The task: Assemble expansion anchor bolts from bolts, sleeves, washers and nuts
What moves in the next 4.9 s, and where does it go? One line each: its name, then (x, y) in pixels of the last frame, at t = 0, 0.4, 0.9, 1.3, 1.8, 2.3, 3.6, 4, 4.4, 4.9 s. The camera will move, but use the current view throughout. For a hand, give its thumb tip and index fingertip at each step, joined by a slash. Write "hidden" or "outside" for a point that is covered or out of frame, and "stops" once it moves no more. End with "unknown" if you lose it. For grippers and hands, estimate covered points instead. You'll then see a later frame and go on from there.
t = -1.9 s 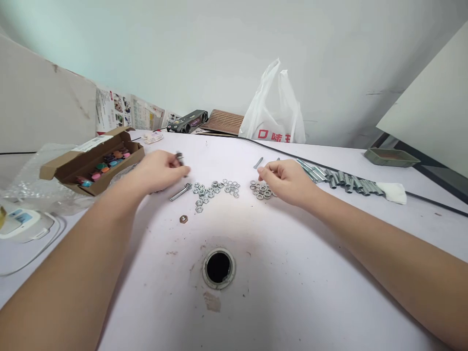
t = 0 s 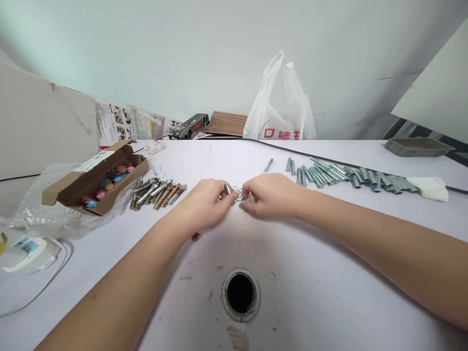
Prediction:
silver bolt: (228, 189) (236, 199) (239, 198) (239, 200) (241, 202) (241, 201) (245, 203) (247, 205) stops
silver expansion sleeve: hidden hidden hidden hidden hidden hidden (254, 193) (257, 195) (251, 195) (246, 209)
left hand: (238, 194)/(230, 202) (248, 206)/(233, 213) (249, 207)/(238, 214) (249, 212)/(242, 215) (249, 213)/(243, 217) (250, 211)/(242, 216) (253, 214)/(246, 220) (254, 215)/(246, 219) (255, 216)/(247, 220) (252, 220)/(248, 220)
right hand: (244, 203)/(249, 201) (251, 205)/(255, 202) (260, 197)/(262, 202) (285, 205)/(294, 206) (287, 185)/(303, 186) unknown

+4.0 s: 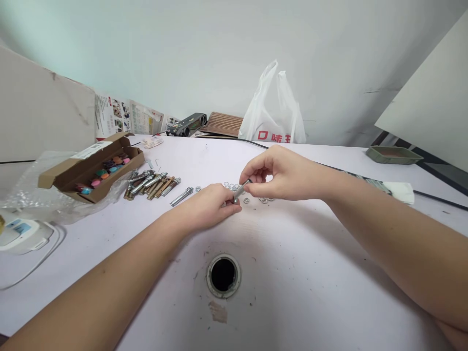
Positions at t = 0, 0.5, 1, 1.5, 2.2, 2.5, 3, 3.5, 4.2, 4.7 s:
silver bolt: (235, 199) (235, 200) (234, 201) (235, 200) (234, 200) (233, 199) (236, 201) (237, 202) (225, 195) (220, 189)
silver expansion sleeve: (242, 187) (237, 187) (234, 202) (235, 201) (234, 201) (233, 200) (236, 203) (237, 204) (225, 197) (220, 191)
silver washer: hidden hidden hidden hidden hidden (260, 200) (236, 194) (236, 198) (225, 192) (220, 186)
left hand: (241, 208)/(234, 212) (241, 208)/(235, 213) (239, 213)/(235, 213) (240, 209)/(235, 211) (240, 209)/(233, 211) (240, 209)/(233, 211) (242, 210)/(230, 212) (240, 213)/(231, 214) (231, 208)/(221, 209) (227, 202)/(218, 205)
right hand: (255, 191)/(244, 192) (242, 194)/(233, 186) (264, 194)/(261, 195) (264, 202)/(266, 199) (265, 202)/(261, 201) (266, 202)/(270, 202) (240, 194)/(239, 195) (251, 186)/(251, 187) (273, 174)/(272, 173) (242, 195)/(245, 199)

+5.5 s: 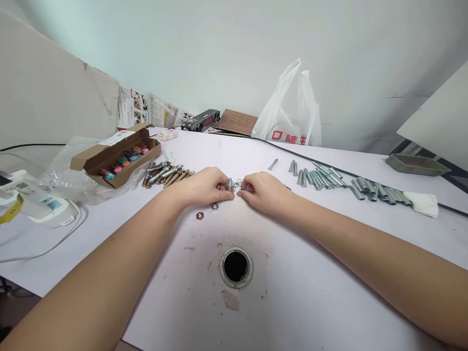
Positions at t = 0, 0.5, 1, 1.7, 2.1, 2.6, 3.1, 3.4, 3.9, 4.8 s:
silver bolt: (230, 184) (238, 188) (237, 189) (244, 189) (243, 188) (245, 190) (244, 191) (244, 191) (229, 165) hidden
silver expansion sleeve: (230, 186) (238, 190) (237, 191) (241, 190) (243, 190) (245, 192) (243, 193) (244, 193) (229, 167) hidden
silver washer: (230, 182) (238, 186) (237, 186) (241, 186) (244, 185) (245, 187) (244, 188) (244, 188) (229, 161) hidden
silver hex nut: hidden hidden hidden (245, 182) (244, 182) (245, 184) (244, 185) (244, 185) (229, 158) hidden
left hand: (234, 197)/(224, 198) (242, 201)/(231, 203) (243, 201)/(233, 203) (248, 198)/(238, 201) (249, 197)/(242, 198) (250, 199)/(239, 200) (249, 201)/(239, 201) (249, 200)/(237, 201) (236, 175)/(221, 184) (169, 174)/(166, 172)
right hand: (242, 192)/(245, 192) (249, 188)/(248, 192) (247, 193)/(249, 191) (246, 188)/(243, 184) (264, 160)/(283, 185) (270, 155)/(271, 188) (272, 157)/(279, 194) (261, 166)/(243, 180) (276, 154)/(271, 191) (299, 159)/(311, 168)

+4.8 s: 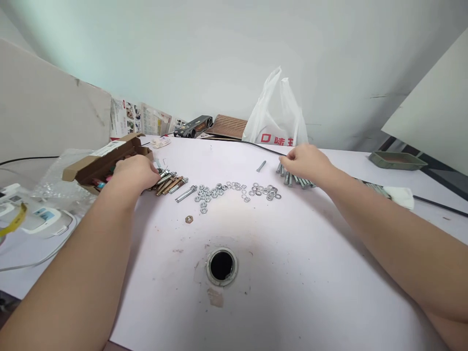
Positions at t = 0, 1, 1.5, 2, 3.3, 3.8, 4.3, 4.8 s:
silver bolt: hidden (229, 189) (237, 196) stops
silver expansion sleeve: hidden hidden hidden hidden (246, 177) (246, 185) (243, 186) (237, 191)
left hand: (160, 181)/(157, 179) (234, 174)/(233, 181) (245, 197)/(240, 199) (243, 201)/(228, 205) (242, 202)/(227, 205) (243, 202)/(232, 206) (242, 203)/(232, 207) (242, 205)/(236, 207)
right hand: (283, 161)/(295, 169) (232, 197)/(236, 204) (314, 169)/(322, 167) unknown

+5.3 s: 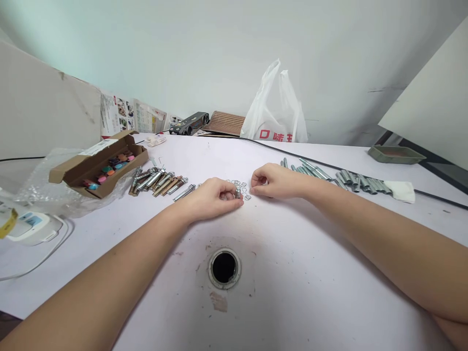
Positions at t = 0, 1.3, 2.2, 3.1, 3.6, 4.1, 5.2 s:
silver bolt: (237, 195) (237, 196) (236, 195) (225, 191) (217, 188) (222, 193) (224, 195)
silver expansion sleeve: (237, 195) (237, 197) (236, 197) (225, 193) (217, 190) (222, 195) (224, 198)
silver washer: (252, 190) (238, 189) (236, 193) (225, 188) (217, 185) hidden (224, 193)
silver hex nut: hidden hidden hidden hidden (204, 210) (223, 189) (224, 190)
left hand: (244, 202)/(238, 204) (241, 208)/(238, 209) (242, 208)/(236, 208) (231, 203)/(219, 205) (219, 199)/(209, 201) (223, 205)/(215, 207) (231, 209)/(224, 209)
right hand: (256, 192)/(257, 193) (243, 191)/(242, 191) (245, 196)/(241, 196) (253, 186)/(254, 189) (206, 219)/(222, 223) (224, 196)/(221, 191) (253, 167)/(261, 204)

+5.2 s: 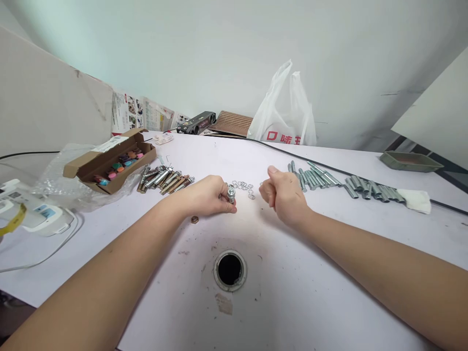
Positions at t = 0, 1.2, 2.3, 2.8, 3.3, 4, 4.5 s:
silver bolt: (231, 196) (211, 163) hidden hidden hidden hidden hidden
silver expansion sleeve: (231, 199) (211, 165) hidden hidden hidden hidden hidden
silver washer: (231, 194) (211, 158) hidden hidden hidden hidden hidden
silver hex nut: (231, 191) (211, 155) hidden hidden hidden hidden hidden
silver bolt: hidden hidden (237, 171) (236, 189) stops
left hand: (238, 210)/(230, 210) (219, 176)/(202, 184) (233, 166)/(228, 181) (246, 194)/(241, 195) (243, 200)/(237, 202) stops
right hand: (263, 169)/(269, 207) (277, 165)/(280, 170) (244, 173)/(255, 189) (266, 168)/(274, 170) (266, 176)/(266, 175) (252, 198)/(258, 198) (250, 202)/(252, 199)

